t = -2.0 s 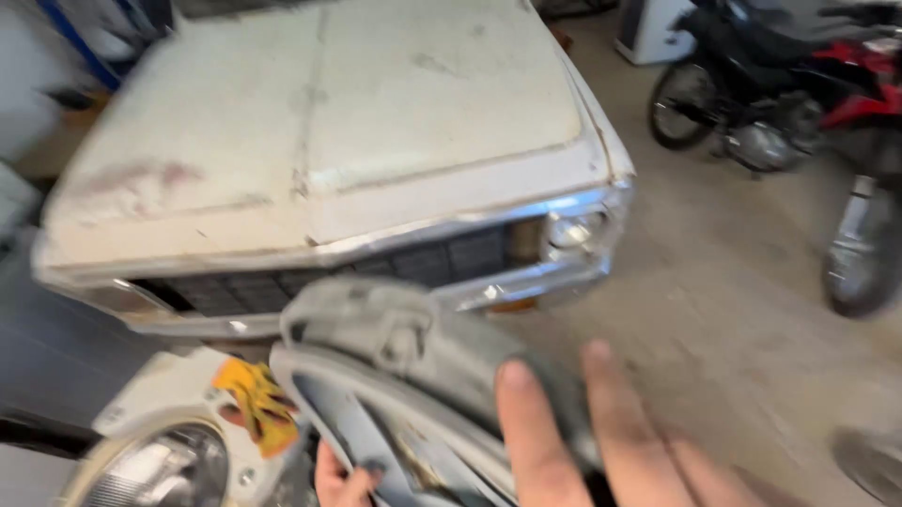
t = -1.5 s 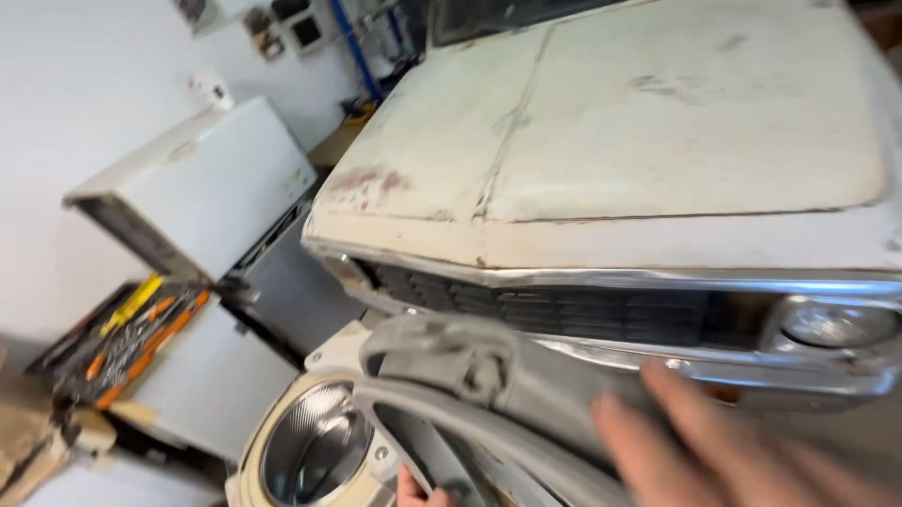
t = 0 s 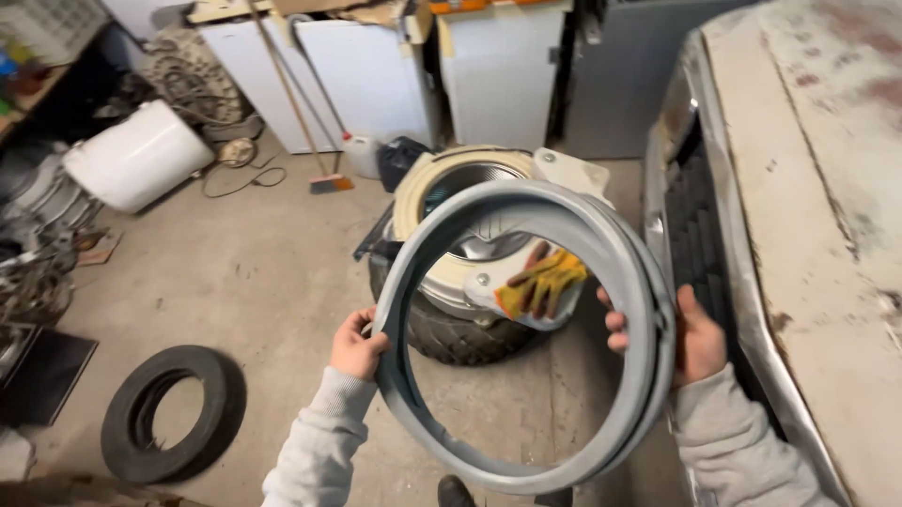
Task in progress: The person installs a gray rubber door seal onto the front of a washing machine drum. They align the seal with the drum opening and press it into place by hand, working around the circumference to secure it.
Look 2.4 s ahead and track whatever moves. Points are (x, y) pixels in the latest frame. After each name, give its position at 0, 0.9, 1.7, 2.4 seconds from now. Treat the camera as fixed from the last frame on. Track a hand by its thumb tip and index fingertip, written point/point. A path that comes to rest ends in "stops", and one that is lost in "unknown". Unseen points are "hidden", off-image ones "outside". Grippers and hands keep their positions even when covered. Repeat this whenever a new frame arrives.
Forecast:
gray rubber door seal: (521, 338) (447, 300) (529, 325) (529, 217)
left hand: (384, 341)/(383, 315) (326, 350)/(339, 334) (409, 384)/(405, 350) (450, 298)/(444, 289)
right hand: (687, 288)/(619, 281) (534, 251)/(494, 210) (676, 292)/(649, 297) (605, 180)/(594, 148)

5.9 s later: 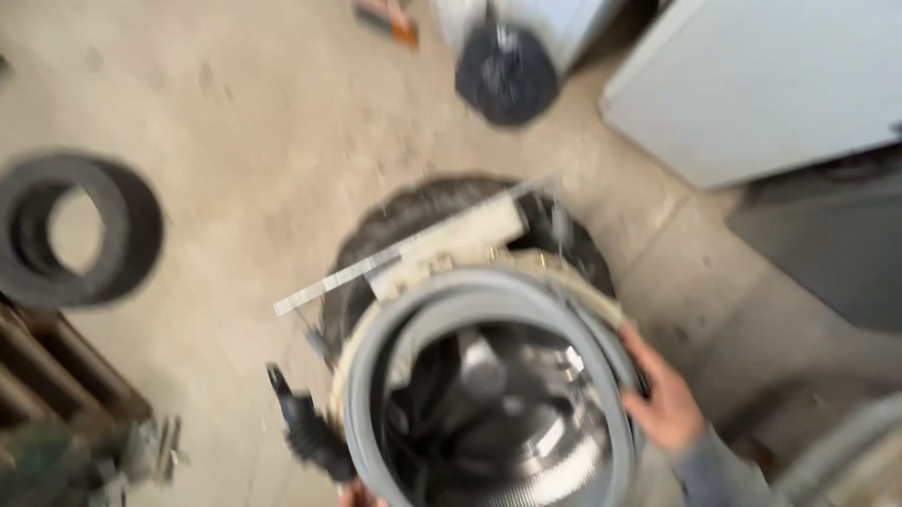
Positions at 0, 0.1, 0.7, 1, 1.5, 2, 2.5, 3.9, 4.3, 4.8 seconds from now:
gray rubber door seal: (489, 401) (494, 425) (467, 407) (464, 407) (456, 389) (452, 402) (445, 408) (446, 389) (445, 384) (451, 373)
right hand: (628, 403)/(623, 342) (634, 400)/(635, 348) (601, 426)/(594, 398) (594, 427)/(592, 397) (572, 421)/(590, 382) (551, 471)/(581, 423) outside/(568, 461) (520, 489)/(556, 445) (519, 497)/(526, 469) outside/(524, 483)

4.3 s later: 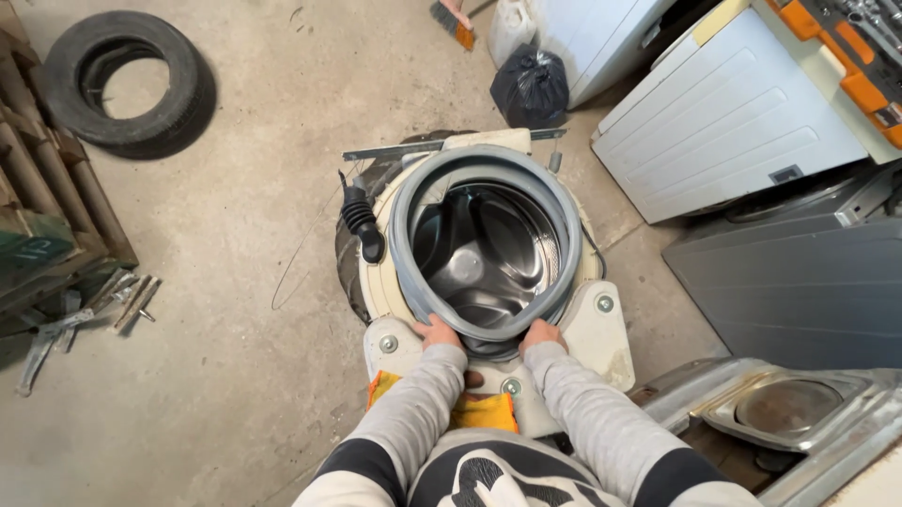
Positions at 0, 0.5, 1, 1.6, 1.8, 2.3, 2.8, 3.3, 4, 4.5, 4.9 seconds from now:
gray rubber door seal: (485, 249) (486, 252) (486, 255) (485, 251) (488, 247) (494, 247) (496, 250) (498, 253) stops
left hand: (452, 333)/(434, 316) (454, 326)/(450, 321) (461, 343)/(450, 322) (465, 350)/(444, 330) (466, 349)/(444, 329) (469, 349)/(446, 328) (453, 333)/(430, 316) (454, 332)/(423, 320) (451, 334)/(419, 314) (452, 336)/(427, 318) (444, 343)/(421, 319)
right hand: (524, 339)/(532, 324) (518, 348)/(530, 329) (523, 356)/(535, 341) (521, 352)/(531, 346) (509, 360)/(532, 342) (508, 359)/(527, 348) (510, 361)/(526, 343) (515, 352)/(524, 337) (515, 364)/(525, 342) stops

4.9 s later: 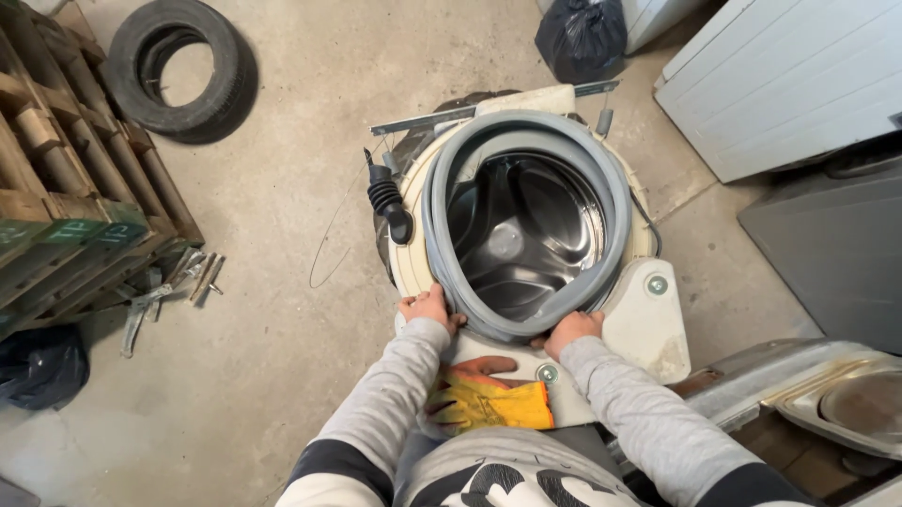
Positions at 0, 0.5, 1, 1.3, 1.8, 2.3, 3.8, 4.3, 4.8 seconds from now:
left hand: (463, 319)/(440, 294) (467, 322)/(443, 298) (460, 321)/(447, 301) (461, 312)/(441, 293) (483, 333)/(445, 303) (477, 330)/(444, 309) (465, 317)/(431, 286) stops
right hand: (534, 344)/(550, 320) (517, 347)/(538, 326) (510, 353)/(532, 317) (507, 348)/(538, 320) (515, 344)/(534, 319) (525, 340)/(532, 318) (512, 346)/(556, 318) (480, 349)/(487, 312) (496, 320)/(493, 307)

